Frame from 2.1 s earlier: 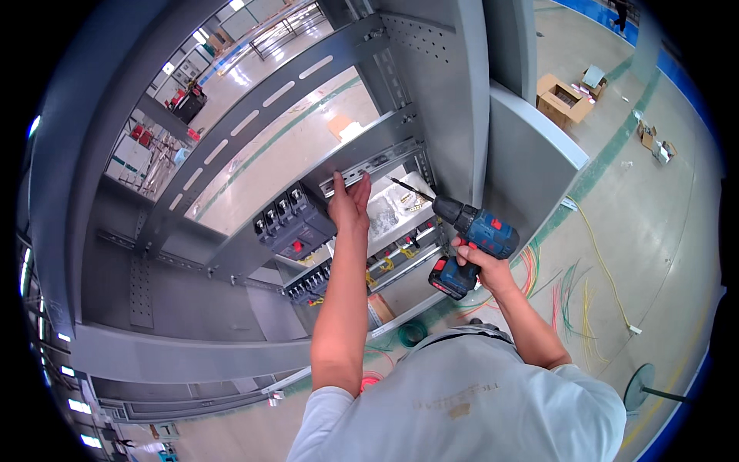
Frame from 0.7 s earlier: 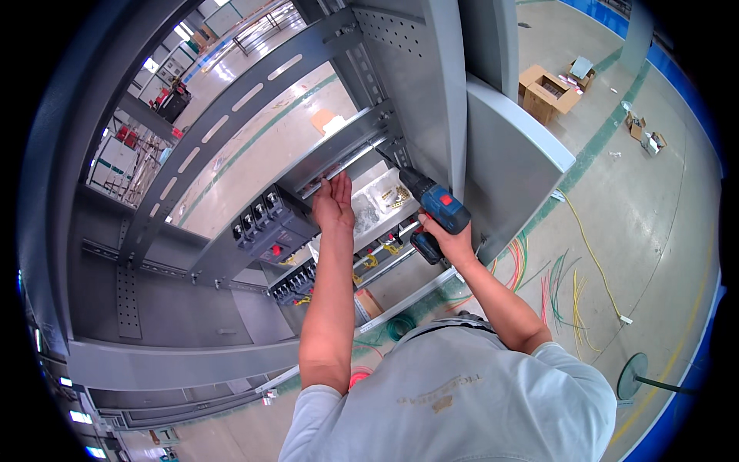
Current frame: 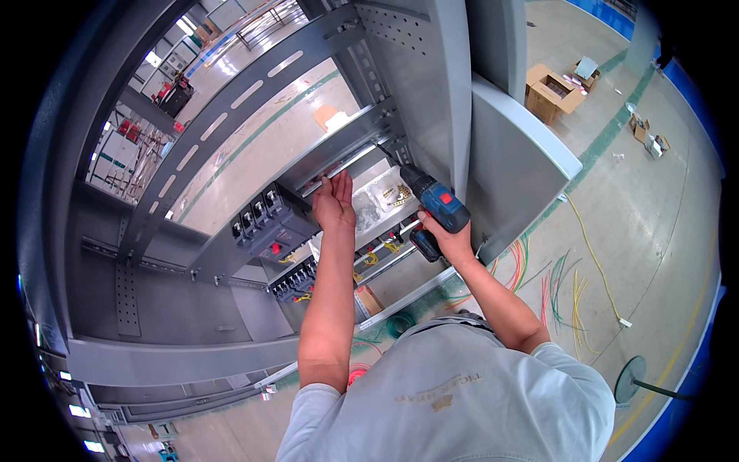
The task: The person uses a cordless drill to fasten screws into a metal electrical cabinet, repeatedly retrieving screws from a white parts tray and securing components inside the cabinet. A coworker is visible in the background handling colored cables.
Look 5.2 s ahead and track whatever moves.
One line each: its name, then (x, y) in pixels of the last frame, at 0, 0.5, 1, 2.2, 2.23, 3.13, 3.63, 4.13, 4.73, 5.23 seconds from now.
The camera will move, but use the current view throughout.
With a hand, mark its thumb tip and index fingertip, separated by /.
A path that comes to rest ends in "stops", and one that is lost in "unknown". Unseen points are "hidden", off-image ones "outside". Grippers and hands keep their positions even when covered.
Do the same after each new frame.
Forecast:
right hand: (423, 216)/(424, 210) (421, 216)/(424, 206) (421, 215)/(423, 208) (419, 216)/(427, 200) (420, 216)/(427, 200) (417, 217)/(427, 194) stops

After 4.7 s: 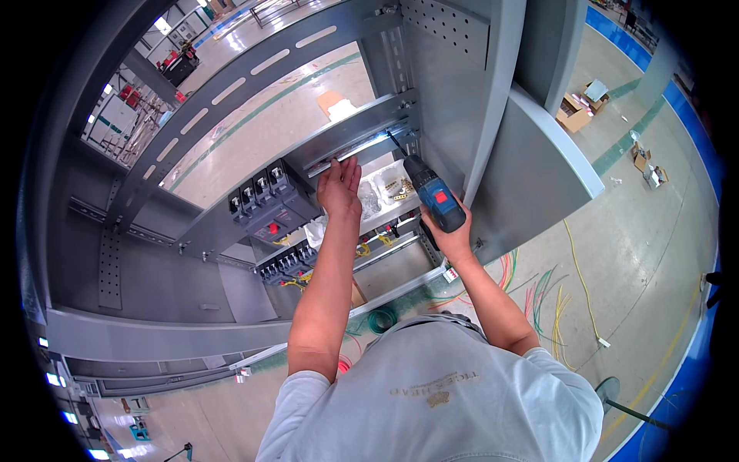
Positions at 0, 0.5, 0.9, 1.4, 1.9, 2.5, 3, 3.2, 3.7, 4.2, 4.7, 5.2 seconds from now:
blue and black cordless drill: (436, 198) (437, 197) (436, 196) (443, 202) (455, 241) (458, 254) (477, 287) stops
left hand: (333, 161)/(336, 165) (330, 162)/(334, 165) (331, 162)/(334, 165) (331, 160)/(335, 163) (332, 160)/(336, 162) (335, 158)/(340, 159) (370, 207)/(370, 203) (371, 204)/(370, 203) (374, 203)/(372, 205) (375, 204)/(372, 200) (372, 204)/(373, 192) (377, 196)/(374, 189)
right hand: (422, 211)/(434, 188) (421, 211)/(433, 189) (422, 210)/(434, 187) (426, 216)/(437, 200) (439, 249)/(445, 240) (443, 262)/(449, 254) (463, 294)/(466, 286) (464, 298)/(470, 293) stops

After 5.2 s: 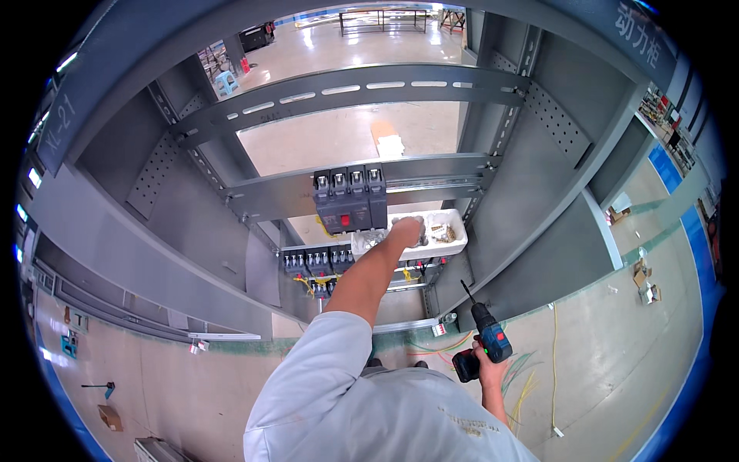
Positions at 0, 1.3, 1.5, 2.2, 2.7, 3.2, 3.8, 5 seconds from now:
blue and black cordless drill: (488, 340) (485, 331) (486, 321) (481, 323) (481, 323) (479, 319) (477, 321) (422, 268)
small metal screw: hidden hidden (425, 249) (416, 255) (411, 267) (409, 251) (410, 253) (403, 192)
left hand: (416, 234)/(416, 227) (429, 244)/(430, 242) (415, 248)/(420, 247) (407, 252)/(414, 250) (408, 261)/(410, 262) (403, 241)/(408, 247) (406, 245)/(409, 251) (399, 196)/(410, 189)
right hand: (476, 345)/(479, 339) (471, 338)/(473, 329) (470, 329)/(472, 317) (464, 334)/(467, 320) (469, 339)/(473, 326) (463, 330)/(466, 317) (462, 331)/(467, 320) (424, 276)/(435, 250)

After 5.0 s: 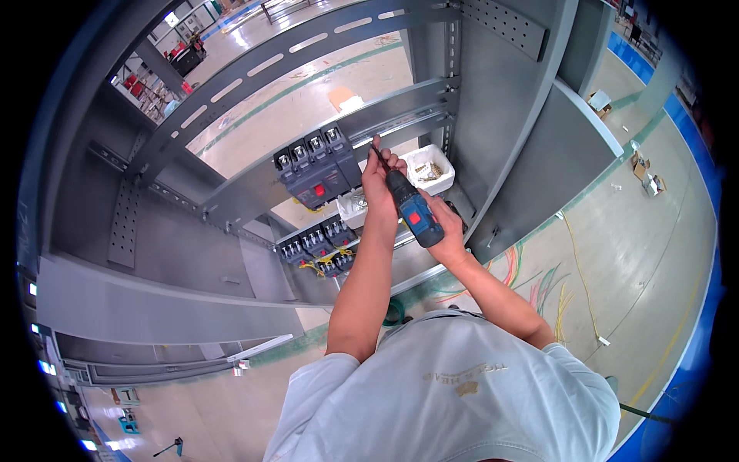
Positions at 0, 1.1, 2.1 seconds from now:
left hand: (370, 149)/(378, 138) (371, 147)/(378, 135) (393, 203)/(391, 194)

